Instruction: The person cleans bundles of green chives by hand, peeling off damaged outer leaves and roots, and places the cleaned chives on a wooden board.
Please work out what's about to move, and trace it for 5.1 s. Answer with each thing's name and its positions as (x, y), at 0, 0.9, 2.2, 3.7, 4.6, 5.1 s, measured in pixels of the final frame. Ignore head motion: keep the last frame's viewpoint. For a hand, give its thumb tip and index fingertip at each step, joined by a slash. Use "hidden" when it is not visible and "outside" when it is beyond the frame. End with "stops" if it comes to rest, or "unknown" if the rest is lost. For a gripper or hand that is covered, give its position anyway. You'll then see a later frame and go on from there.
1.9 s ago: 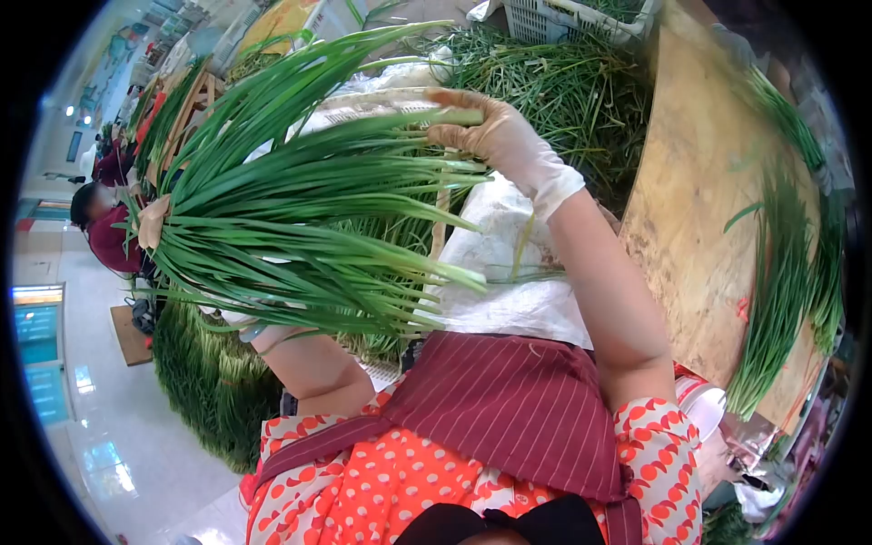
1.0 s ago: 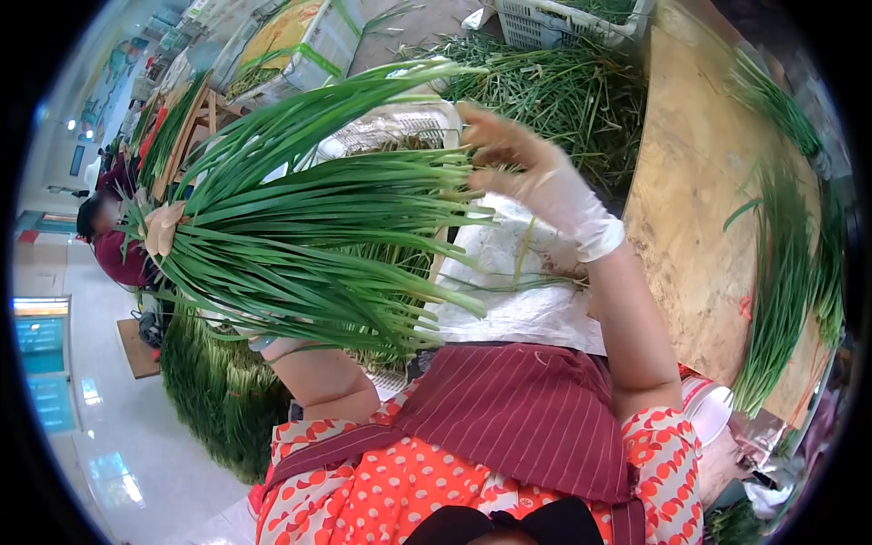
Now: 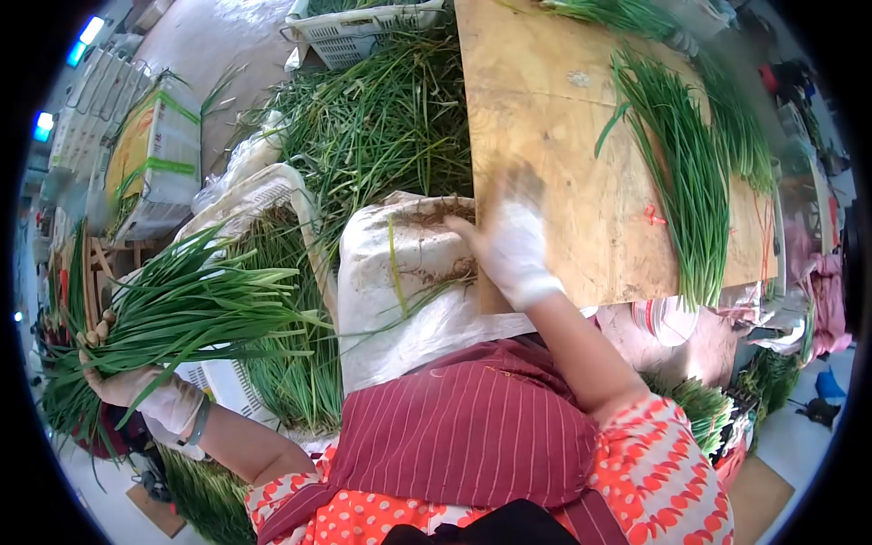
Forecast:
bunch of green chives: (191, 313) (561, 164) (491, 225) (552, 202) (567, 185) (560, 196)
left hand: (89, 354)/(89, 329) (364, 57)/(391, 62) (377, 153)/(386, 149) (480, 90)/(486, 95) (523, 88)/(515, 90) (538, 228)/(522, 181)
right hand: (451, 216)/(504, 154) (764, 254)/(758, 228) (552, 170)/(548, 144) (525, 97)/(513, 83) (604, 219)/(620, 189) (564, 258)/(616, 194)

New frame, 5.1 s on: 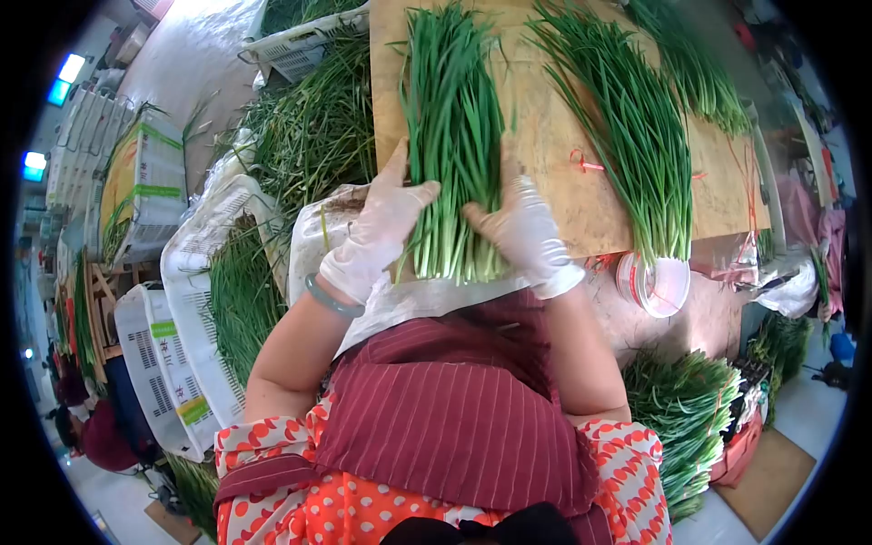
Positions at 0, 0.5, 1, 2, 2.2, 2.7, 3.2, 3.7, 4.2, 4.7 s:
bunch of green chives: (452, 147) (462, 132) (462, 138) (458, 156) (459, 156) (467, 156) (466, 148) (453, 133) (419, 144) (419, 143)
left hand: (431, 184)/(415, 142) (418, 190)/(423, 160) (402, 168)/(410, 146) (418, 172)/(405, 138) (457, 172)/(388, 127) (469, 178)/(401, 114) (462, 173)/(391, 119) (439, 168)/(391, 128) (418, 165)/(418, 151) (397, 159)/(412, 149)
right hand: (469, 211)/(520, 133) (410, 231)/(438, 227) (382, 344)/(387, 313) (505, 168)/(549, 146) (503, 191)/(536, 152) (518, 210)/(518, 191) (571, 178)/(564, 173) (503, 117)/(546, 101) (417, 180)/(433, 161) (442, 170)/(455, 151)

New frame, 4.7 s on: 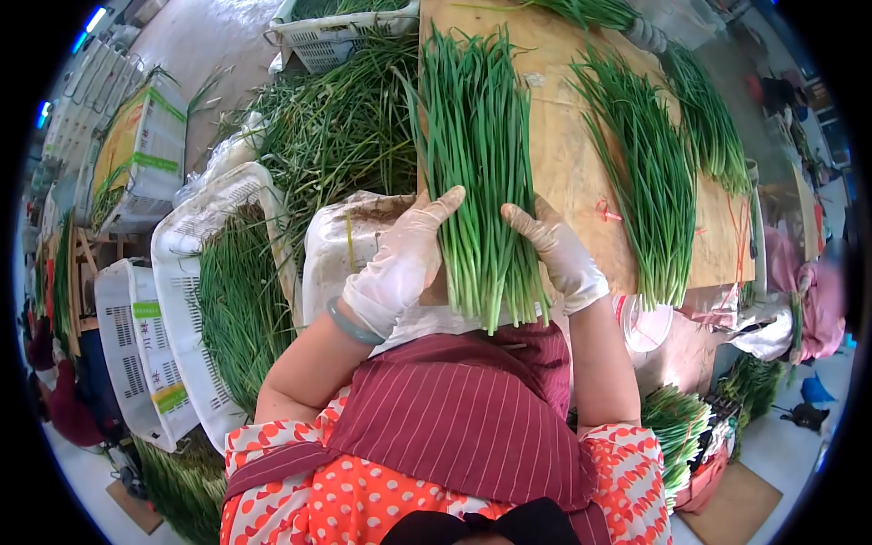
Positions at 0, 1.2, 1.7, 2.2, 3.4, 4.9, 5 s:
bunch of green chives: (480, 177) (497, 30) (619, 153) (669, 202) (664, 186) (624, 136) (624, 136)
left hand: (459, 190)/(469, 180) (529, 131)/(515, 94) (641, 184)/(647, 183) (674, 227)/(675, 229) (607, 222)/(607, 216) (698, 186)/(703, 166) (701, 186)/(701, 172)
right hand: (504, 210)/(506, 189) (504, 153)/(549, 99) (636, 223)/(659, 186) (664, 251)/(704, 220) (667, 230)/(687, 198) (724, 146)/(715, 143) (732, 157)/(722, 150)

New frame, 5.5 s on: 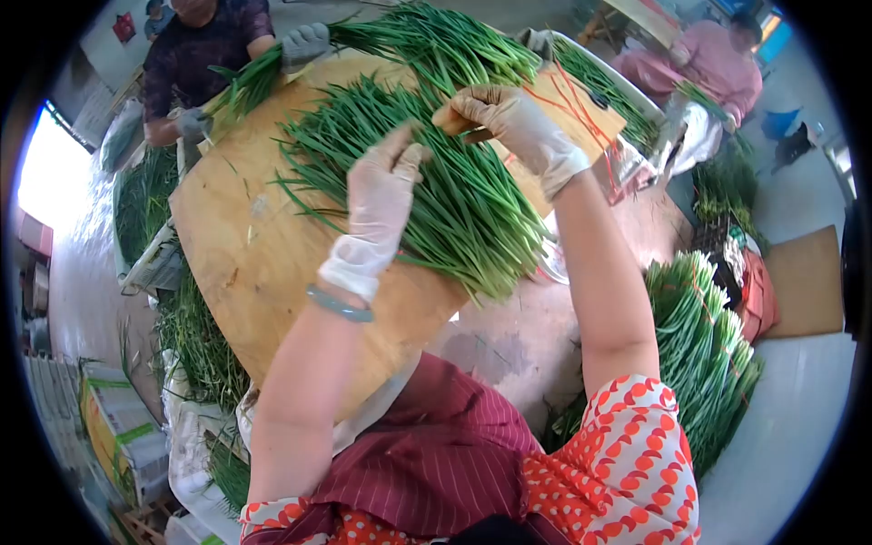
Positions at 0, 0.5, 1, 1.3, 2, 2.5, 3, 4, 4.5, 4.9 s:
bunch of green chives: hidden hidden hidden hidden (304, 493) (302, 519) (294, 516) (276, 544) (271, 522) (250, 524)
left hand: (416, 151)/(412, 133) (325, 356)/(316, 323) (248, 500)/(242, 494) (310, 538)/(305, 540) (352, 531)/(333, 536) (345, 537)/outside (339, 531)/(332, 540) outside (310, 525)/(301, 530) (339, 530)/(331, 543)
right hand: (464, 94)/(449, 107) (488, 271)/(477, 274) (239, 418)/(239, 409) (174, 417)/(173, 411) (244, 469)/(248, 470) (244, 466)/(248, 467) (244, 465)/(248, 467) outside/(299, 532) (293, 536)/(304, 537) (266, 530)/(277, 531)

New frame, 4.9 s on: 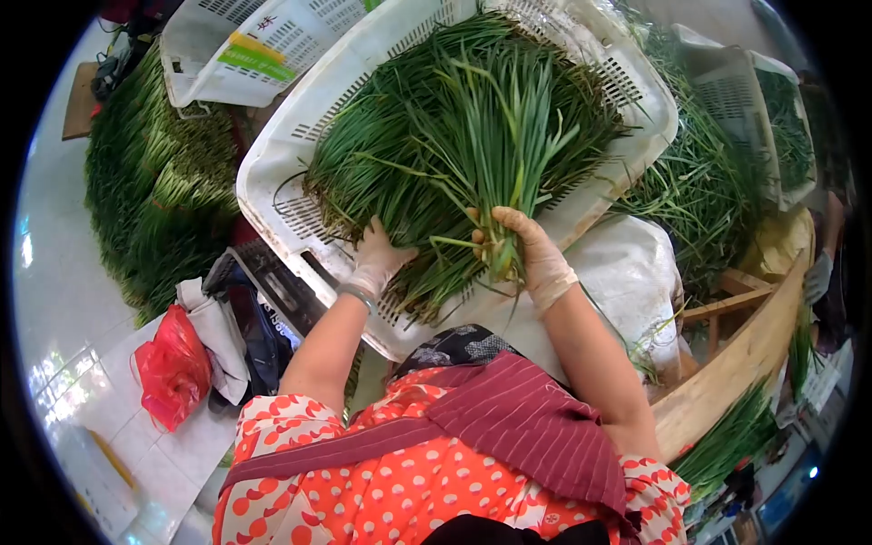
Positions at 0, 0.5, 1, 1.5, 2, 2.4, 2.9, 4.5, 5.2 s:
bunch of green chives: (504, 157) (707, 160) (822, 273) (765, 347) (748, 375) (794, 433) (798, 463) (804, 251) (846, 266)
left hand: (409, 246)/(370, 210) (387, 254)/(372, 217) (488, 190)/(474, 145) (754, 399)/(746, 376) (761, 370)/(746, 362) (781, 449)/(789, 434) (757, 479)/(780, 458) unknown
right hand: (502, 210)/(480, 213) (727, 214)/(680, 182) (803, 323)/(794, 303) (703, 414)/(739, 409) (747, 397)/(746, 375) (767, 443)/(786, 425) (761, 468)/(782, 449) (788, 378)/(805, 366) (805, 332)/(821, 305)

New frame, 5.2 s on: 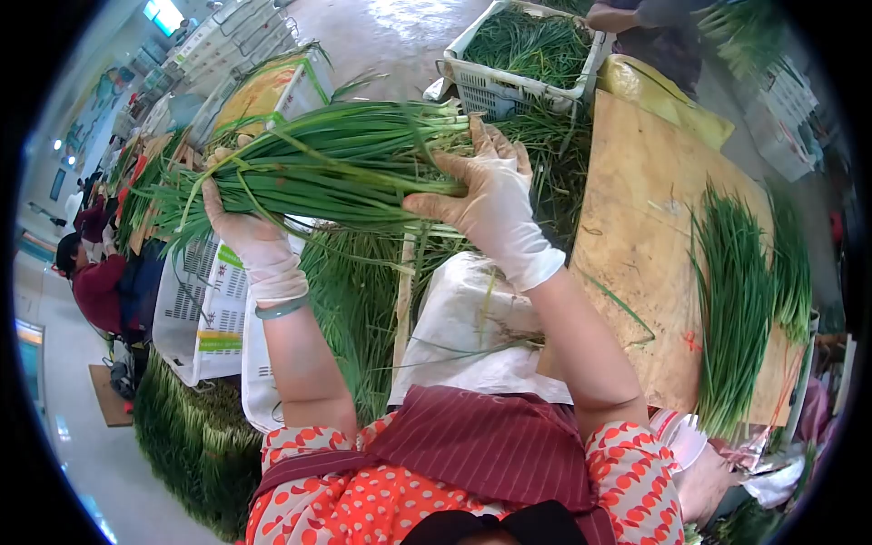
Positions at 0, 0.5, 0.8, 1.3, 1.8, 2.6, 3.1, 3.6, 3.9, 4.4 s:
bunch of green chives: (327, 166) (337, 160) (342, 174) (345, 170) (341, 190) (331, 239) (320, 240) (317, 247) (326, 243) (325, 244)
left hand: (205, 185)/(217, 150) (227, 170)/(239, 145) (235, 168)/(238, 154) (241, 173)/(250, 157) (220, 191)/(221, 183) (210, 232)/(211, 217) (200, 257)/(194, 241) (200, 258)/(198, 243) (216, 242)/(217, 232) (218, 243)/(218, 223)
right hand: (409, 204)/(442, 151) (426, 238)/(411, 225) (458, 281)/(442, 275) (551, 213)/(544, 203) (499, 202)/(493, 199) (435, 189)/(429, 182) (561, 168)/(563, 161) (527, 162)/(517, 162) (437, 171)/(436, 140) (495, 131)/(479, 130)

